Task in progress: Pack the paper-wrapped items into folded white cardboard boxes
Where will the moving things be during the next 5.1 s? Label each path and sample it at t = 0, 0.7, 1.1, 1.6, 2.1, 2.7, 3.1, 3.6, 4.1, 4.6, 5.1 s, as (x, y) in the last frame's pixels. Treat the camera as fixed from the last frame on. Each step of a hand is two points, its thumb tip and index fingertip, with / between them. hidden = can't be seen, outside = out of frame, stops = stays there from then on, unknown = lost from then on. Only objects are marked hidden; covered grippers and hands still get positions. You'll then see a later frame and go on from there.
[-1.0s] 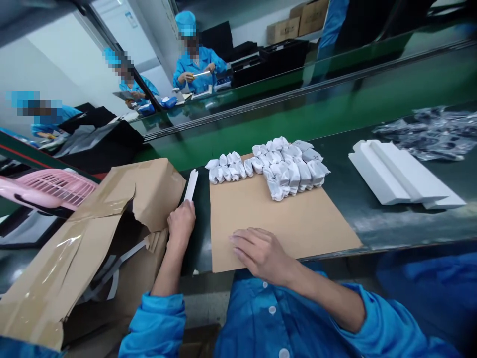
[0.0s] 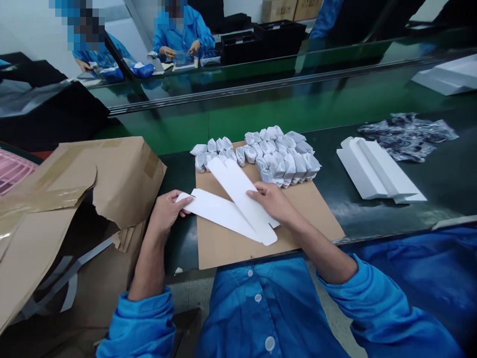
white cardboard box: (240, 194) (254, 229) (256, 223) (235, 210) (237, 240) (239, 241) (239, 244) (228, 222) (229, 230) (214, 234) (214, 235)
white cardboard box: (216, 211) (202, 209) stops
paper-wrapped item: (250, 154) (250, 154) (250, 154) (250, 154) (250, 154) (250, 154) (250, 154) (250, 154) (258, 180) (267, 209) (264, 232)
left hand: (194, 198)/(189, 197) (226, 235)/(228, 223) (228, 221)/(232, 214) (241, 233)/(206, 197) (251, 243)/(235, 214) (253, 240)/(215, 200) (251, 244)/(232, 205) (229, 228)/(208, 197) (228, 240)/(228, 217) (242, 242)/(254, 224) (242, 244)/(252, 248)
right hand: (247, 193)/(256, 201) (264, 240)/(252, 212) (267, 229)/(255, 211) (258, 225)/(258, 204) (250, 222)/(243, 216) (242, 222)/(236, 218) (245, 233)/(236, 228) (238, 221)/(229, 215) unknown

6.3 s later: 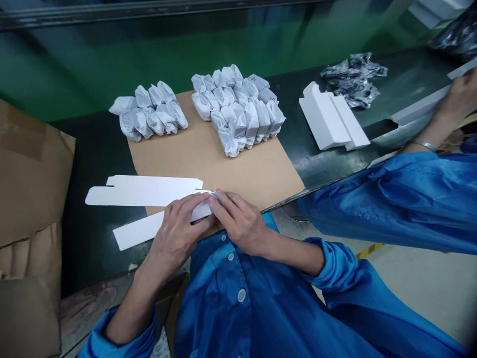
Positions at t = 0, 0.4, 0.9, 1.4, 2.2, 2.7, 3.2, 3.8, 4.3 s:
white cardboard box: (158, 226) (156, 226) (155, 228) (155, 238) (185, 224) (173, 227) (306, 145) stops
white cardboard box: (148, 191) (148, 191) (148, 191) (148, 191) (148, 191) (148, 191) (152, 196) (166, 209) (185, 215)
paper-wrapped item: (212, 199) (214, 200) (211, 207) (219, 215) (204, 208) hidden hidden hidden hidden
left hand: (199, 218)/(216, 215) (198, 216)/(207, 206) (197, 225)/(210, 224) (208, 232)/(205, 220) (195, 200)/(201, 197) (221, 213)/(219, 185) (180, 207)/(174, 179) (169, 208)/(156, 199) unknown
right hand: (222, 209)/(211, 197) (220, 203)/(221, 196) (219, 215)/(219, 204) (228, 226)/(221, 222) (202, 202)/(202, 209) (216, 216)/(212, 217) (282, 107)/(283, 91) (211, 184)/(206, 164) (201, 204)/(194, 203)

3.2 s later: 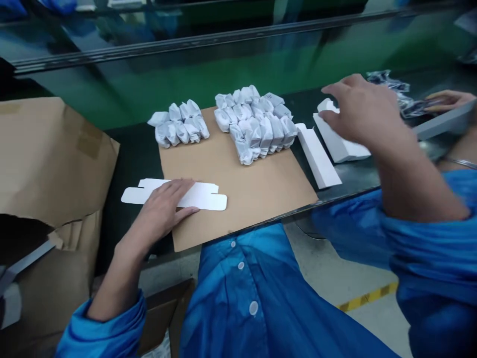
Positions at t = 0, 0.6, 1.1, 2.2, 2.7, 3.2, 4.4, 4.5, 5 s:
white cardboard box: (175, 195) (185, 208) (205, 209) (232, 173) (208, 205) (214, 203) (222, 208) (222, 210) (224, 217)
left hand: (197, 207)/(194, 182) (188, 207)/(178, 198) unknown
right hand: (296, 123)/(296, 109) (227, 187)/(224, 170) (220, 200)/(213, 200) (238, 202)/(240, 170) (224, 223)/(218, 171) (220, 205)/(214, 177) (227, 193)/(221, 185) (228, 196)/(222, 188) (233, 214)/(227, 199)

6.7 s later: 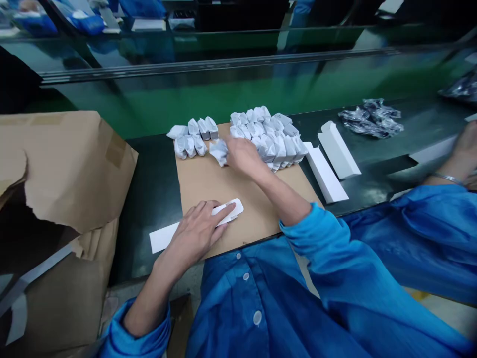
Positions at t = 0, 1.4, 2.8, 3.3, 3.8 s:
white cardboard box: (192, 228) (199, 243) hidden (303, 199) (345, 168)
paper-wrapped item: (219, 152) (227, 197) stops
paper-wrapped item: hidden (274, 185) hidden (296, 188) hidden
left hand: (224, 223)/(233, 206) (236, 255)/(240, 246) unknown
right hand: (234, 155)/(224, 149) (275, 193)/(274, 179) (261, 232)/(264, 203) (302, 238)/(332, 220) (365, 179)/(358, 172)

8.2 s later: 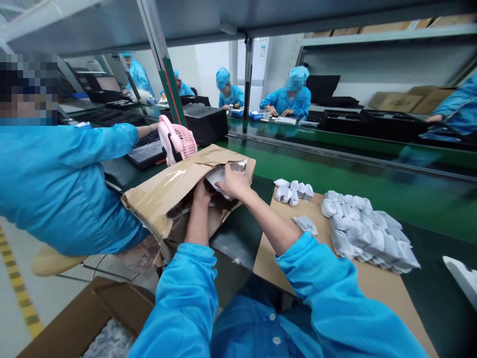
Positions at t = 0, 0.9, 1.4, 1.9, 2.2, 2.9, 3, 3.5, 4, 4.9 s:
stack of flat white box blanks: (222, 179) (267, 245) (304, 230) (297, 231) (292, 236) (291, 235) (298, 241) (343, 242) (326, 250) (302, 264)
white paper band: hidden hidden (321, 264) (307, 262) (301, 259) (285, 261) (284, 261) (201, 211) (223, 236) hidden
left hand: (205, 169)/(208, 170) (257, 254)/(250, 230) (306, 270)/(314, 260) (306, 265)/(301, 252) (298, 250)/(291, 256) (279, 250)/(278, 253) (274, 250)/(272, 254) (191, 218)/(193, 212) (219, 232)/(208, 225) (218, 229)/(208, 213)
right hand: (216, 184)/(224, 168) (275, 293)/(284, 239) (302, 275)/(334, 241) (303, 269)/(319, 239) (300, 265)/(303, 233) (300, 263)/(307, 229) (304, 262)/(312, 227) (350, 257)/(341, 242) (335, 270)/(325, 245) (325, 284)/(297, 262)

